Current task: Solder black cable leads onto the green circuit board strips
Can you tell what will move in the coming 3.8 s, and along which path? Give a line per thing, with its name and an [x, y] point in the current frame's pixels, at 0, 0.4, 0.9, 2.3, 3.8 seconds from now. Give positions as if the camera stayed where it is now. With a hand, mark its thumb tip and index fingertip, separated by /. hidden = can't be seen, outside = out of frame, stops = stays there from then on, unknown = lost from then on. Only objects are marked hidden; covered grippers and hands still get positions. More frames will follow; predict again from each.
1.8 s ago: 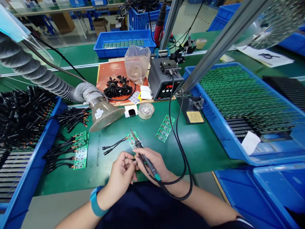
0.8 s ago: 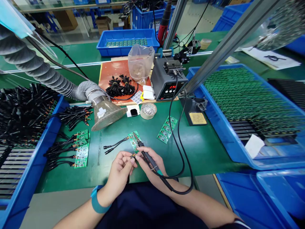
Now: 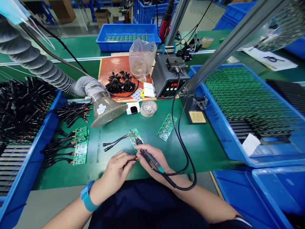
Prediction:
soldering iron with teal grip: [153, 163] [156, 157] [163, 161] [156, 161] [155, 159]
black cable lead: [131, 161] [117, 150] [116, 144] stops
left hand: [134, 161]/[138, 159] [129, 149]/[131, 148] [129, 142]/[130, 142] [129, 142]/[129, 143] [129, 142]/[129, 145]
right hand: [139, 154]/[135, 149] [145, 149]/[141, 138] [146, 151]/[143, 147] [140, 151]/[139, 146] [140, 150]/[139, 145]

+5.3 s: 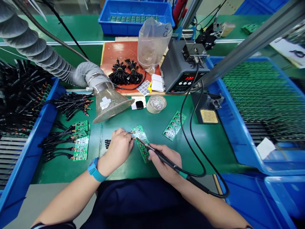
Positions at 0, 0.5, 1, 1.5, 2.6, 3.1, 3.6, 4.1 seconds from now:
soldering iron with teal grip: [168, 162] [167, 163] [166, 164] [171, 169] [175, 170] [169, 170] [164, 169] [163, 168]
right hand: [151, 151]/[149, 146] [148, 151]/[148, 147] [146, 153]/[145, 149] [151, 154]/[149, 149] [157, 156]/[155, 150] [151, 156]/[150, 151] [148, 156]/[147, 151] [147, 157]/[146, 151]

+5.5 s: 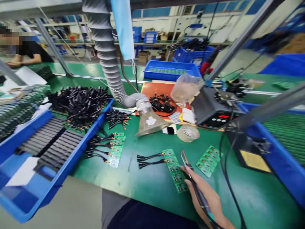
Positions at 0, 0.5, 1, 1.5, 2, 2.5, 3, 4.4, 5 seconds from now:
soldering iron with teal grip: [200, 196] [185, 168] [196, 189] [191, 189] [189, 183] [185, 176] [216, 175] [190, 166] [189, 164]
black cable lead: hidden hidden hidden hidden [125, 119] [112, 107] [152, 158] [166, 168] [166, 168]
right hand: [187, 177]/[183, 165] [182, 167]/[175, 157] [184, 185]/[184, 167] [183, 188]/[179, 173] [176, 180]/[179, 164] [170, 174]/[175, 157] [202, 162]/[200, 148] [176, 159]/[177, 151] [174, 158]/[176, 152]

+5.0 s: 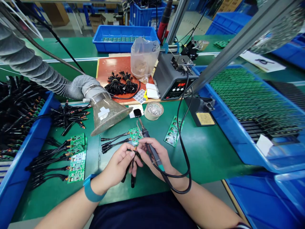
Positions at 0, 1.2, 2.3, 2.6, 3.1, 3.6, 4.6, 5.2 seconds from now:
soldering iron with teal grip: [152, 151] [149, 152] [151, 156] [151, 157] [150, 156] [150, 155] [155, 153] [177, 177]
black cable lead: [131, 165] [131, 167] [132, 169] [133, 163] [128, 168] [126, 167] [120, 152] [118, 148]
left hand: [138, 151]/[136, 153] [138, 156]/[136, 155] [138, 151]/[135, 156] [134, 150]/[132, 157] [138, 150]/[134, 154] [136, 149]/[132, 153] [133, 150]/[129, 149] [130, 148]/[131, 149]
right hand: [139, 149]/[139, 143] [138, 152]/[135, 144] [137, 153]/[136, 147] [138, 153]/[136, 147] [137, 152]/[137, 146] [137, 153]/[136, 146] [143, 146]/[141, 140] [160, 167]/[158, 161]

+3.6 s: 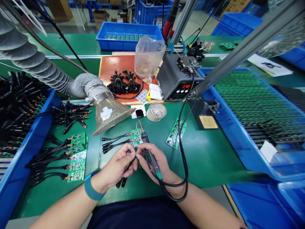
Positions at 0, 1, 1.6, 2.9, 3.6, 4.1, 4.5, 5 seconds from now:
soldering iron with teal grip: [152, 158] [157, 156] [179, 182] [164, 183] [168, 186] [164, 183] stops
black cable lead: [127, 169] [121, 153] [119, 149] [120, 152] [119, 154] stops
left hand: [138, 151]/[134, 155] [134, 151]/[130, 150] [132, 149]/[133, 150] stops
right hand: [138, 154]/[138, 148] [145, 148]/[143, 142] [162, 170]/[160, 164] [149, 169]/[149, 162] [152, 171]/[151, 163] [149, 169]/[148, 162] [147, 168]/[147, 162] [147, 167]/[146, 161]

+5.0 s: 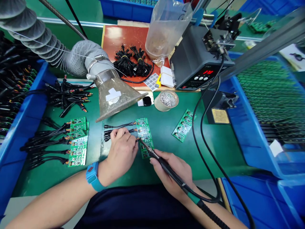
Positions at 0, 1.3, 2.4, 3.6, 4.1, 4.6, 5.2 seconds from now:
soldering iron with teal grip: [173, 174] [177, 174] [185, 174] [178, 169] [179, 170] [186, 171] [183, 170]
black cable lead: [122, 144] [123, 144] [124, 143] [127, 146] stops
left hand: [136, 140]/[136, 145] [135, 139]/[134, 146] [135, 141]/[138, 137] [136, 143]/[141, 140] [138, 143]/[142, 141] [139, 143]/[139, 147] [135, 142]/[140, 139]
right hand: [154, 158]/[153, 152] [156, 157]/[156, 152] [162, 156]/[161, 151] [157, 153]/[156, 148] [157, 153]/[156, 149] [163, 153]/[162, 148] [160, 152]/[160, 148]

